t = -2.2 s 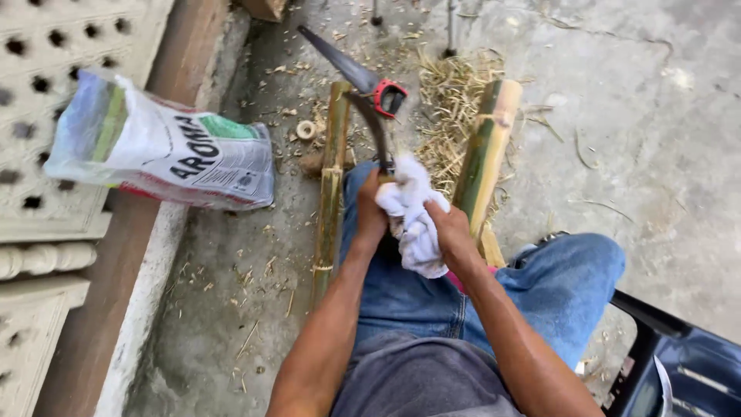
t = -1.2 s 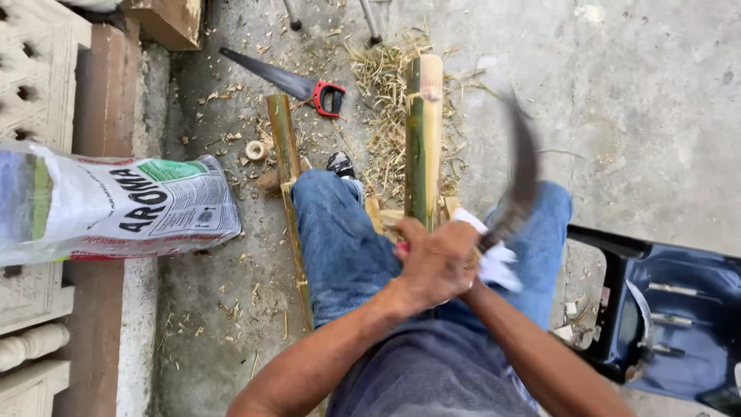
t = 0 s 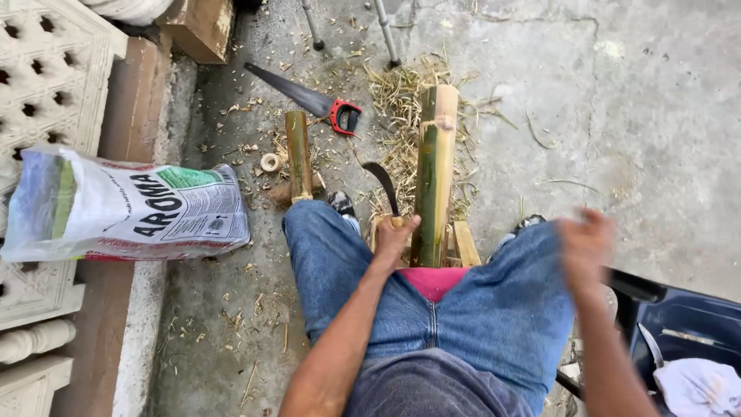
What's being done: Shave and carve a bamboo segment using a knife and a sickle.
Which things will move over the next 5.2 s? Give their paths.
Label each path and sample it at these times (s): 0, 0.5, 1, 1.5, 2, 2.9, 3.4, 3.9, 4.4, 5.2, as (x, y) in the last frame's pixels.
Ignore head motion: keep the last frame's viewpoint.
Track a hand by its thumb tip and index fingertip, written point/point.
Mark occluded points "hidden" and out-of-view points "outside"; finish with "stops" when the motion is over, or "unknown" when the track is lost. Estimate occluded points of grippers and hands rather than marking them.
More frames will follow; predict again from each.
curved sickle with wooden handle: (387, 188) (389, 212) (381, 178) (418, 159) (412, 167) (414, 192) (408, 172) (413, 115) (416, 191) (418, 193)
thick bamboo segment: (434, 176) (427, 180) (432, 192) (422, 197) stops
left hand: (420, 218)/(405, 223) (430, 242)/(418, 243) (402, 219)/(388, 220) (372, 179)/(372, 174) (396, 180)/(380, 185) (395, 162)/(386, 167) (392, 146)/(386, 148) (392, 96)/(389, 106) (396, 156)/(386, 168) (403, 153)/(396, 156)
right hand: (572, 225)/(586, 220) (415, 219)/(429, 216) (423, 220)/(428, 220) (488, 198)/(479, 202) (495, 154)/(483, 174) (469, 177)/(459, 192) (460, 160)/(451, 169) (464, 101)/(458, 111) (465, 182)/(457, 189) (468, 194)/(462, 202)

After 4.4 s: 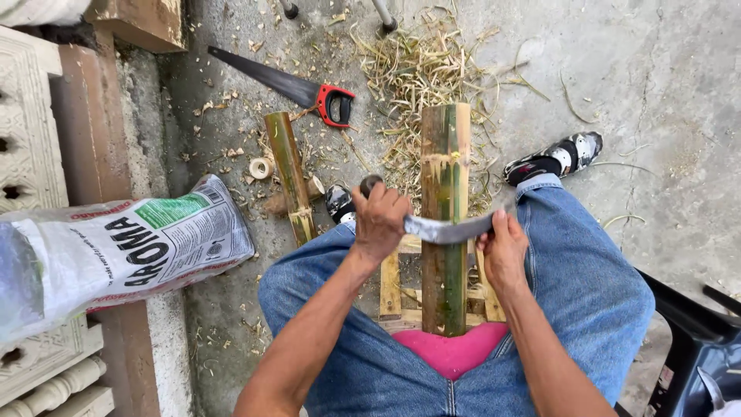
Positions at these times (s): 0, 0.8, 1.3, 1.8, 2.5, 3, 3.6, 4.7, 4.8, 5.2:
curved sickle with wooden handle: (440, 233) (443, 235) (442, 199) (444, 168) (445, 203) (447, 233) (449, 169) (443, 185) (449, 145) (440, 181)
left hand: (414, 198)/(402, 212) (422, 201)/(414, 207) (416, 167)/(411, 180) (418, 139)/(412, 153) (425, 168)/(418, 180) (427, 198)/(422, 208) (427, 143)/(420, 156) (423, 144)/(417, 157) (423, 113)/(421, 124) (416, 146)/(411, 156)
right hand: (502, 210)/(492, 218) (504, 218)/(496, 227) (508, 168)/(499, 180) (508, 149)/(498, 157) (503, 181)/(496, 191) (502, 208)/(493, 216) (502, 155)/(494, 161) (503, 167)/(496, 174) (508, 128)/(501, 137) (504, 156)/(494, 166)

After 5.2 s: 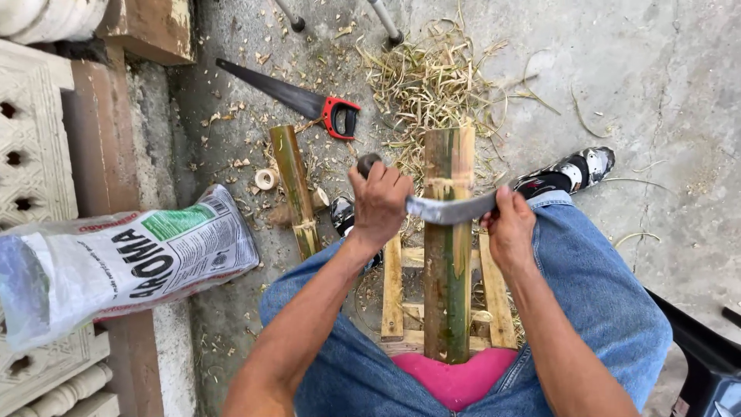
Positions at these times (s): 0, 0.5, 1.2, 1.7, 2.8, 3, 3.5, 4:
curved sickle with wooden handle: (438, 212) (440, 192) (444, 161) (444, 214) (442, 251) (444, 191) (442, 243) (446, 257)
left hand: (411, 179)/(405, 189) (408, 159)/(403, 169) (412, 130)/(409, 138) (410, 191)/(407, 200) (407, 221)/(402, 233) (405, 173)/(404, 183) (405, 220)/(401, 228) (411, 227)/(408, 236)
right hand: (506, 185)/(496, 195) (506, 155)/(498, 169) (509, 131)/(503, 144) (509, 178)/(501, 191) (512, 217)/(501, 232) (516, 155)/(508, 173) (508, 211)/(501, 226) (509, 216)/(503, 233)

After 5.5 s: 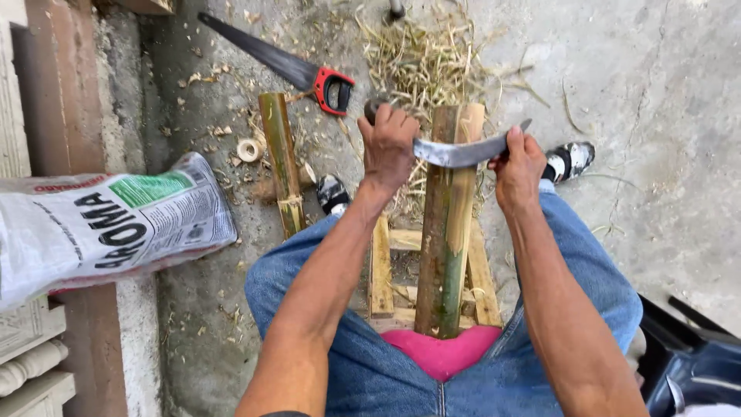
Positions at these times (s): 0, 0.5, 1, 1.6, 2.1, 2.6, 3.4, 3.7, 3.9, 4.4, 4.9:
curved sickle with wooden handle: (449, 155) (444, 197) (444, 171) (453, 138) (453, 112) (450, 100) (450, 129) (455, 101) (456, 153) stops
left hand: (417, 132)/(412, 143) (412, 169)/(407, 177) (411, 139)/(408, 150) (416, 116)/(413, 124) (419, 99)/(416, 110) (414, 90)/(412, 104) (417, 109)/(412, 118) (417, 87)/(412, 97) (418, 130)/(416, 138) (420, 124)/(415, 135) (409, 121)/(408, 131)
right hand: (518, 132)/(507, 145) (508, 171)/(499, 184) (509, 129)/(501, 146) (515, 92)/(508, 109) (518, 71)/(511, 90) (512, 51)/(505, 72) (511, 76)/(504, 96) (519, 44)/(510, 67) (520, 109)/(511, 125) (521, 116)/(513, 128) (516, 120)/(508, 133)

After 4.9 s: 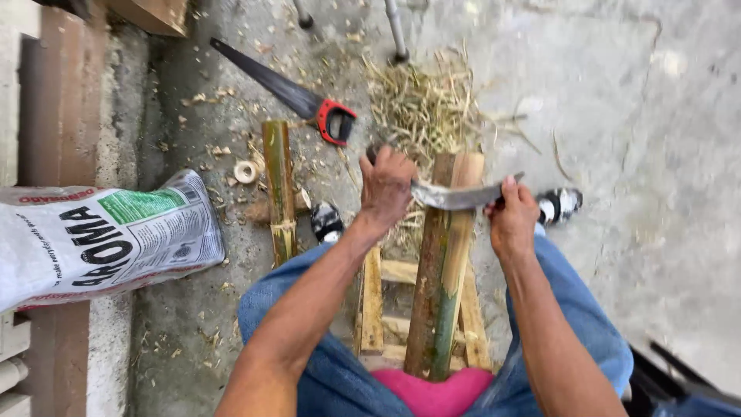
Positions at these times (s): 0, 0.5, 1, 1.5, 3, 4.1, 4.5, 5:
curved sickle with wooden handle: (449, 199) (435, 133) (413, 198) (428, 299) (440, 188) (442, 190) (423, 292) (428, 253)
thick bamboo segment: (443, 266) (443, 266) (438, 284) (438, 257) stops
left hand: (410, 167)/(409, 177) (402, 158)/(404, 167) (414, 211)/(417, 221) (398, 268)/(386, 274) (401, 167)/(401, 174) (403, 173)/(403, 173) (394, 261)/(387, 269) (395, 224)/(393, 234)
right hand: (511, 174)/(503, 185) (485, 197)/(498, 195) (420, 294)/(448, 269) (496, 283)/(479, 281) (503, 170)/(491, 185) (504, 168)/(495, 181) (480, 280)/(469, 286) (487, 233)/(478, 243)

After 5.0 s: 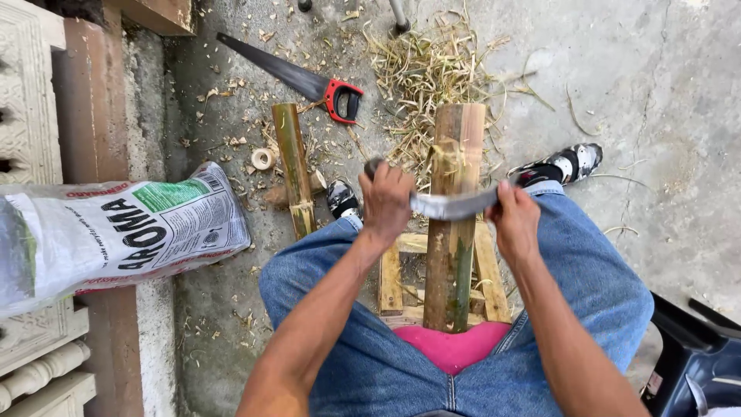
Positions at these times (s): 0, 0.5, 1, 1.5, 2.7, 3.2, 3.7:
curved sickle with wooden handle: (446, 207) (450, 174) (449, 158) (451, 174) (452, 189) (456, 110) (451, 117)
left hand: (410, 181)/(409, 190) (412, 143)/(409, 154) (414, 133)/(413, 143) (415, 149)/(413, 158) (420, 164)/(414, 177) (421, 102)/(420, 112) (415, 107)/(416, 121)
right hand: (504, 183)/(495, 194) (512, 148)/(500, 161) (514, 127)/(504, 141) (512, 144)/(501, 154) (507, 146)/(498, 166) (515, 65)/(508, 85) (505, 69)/(499, 90)

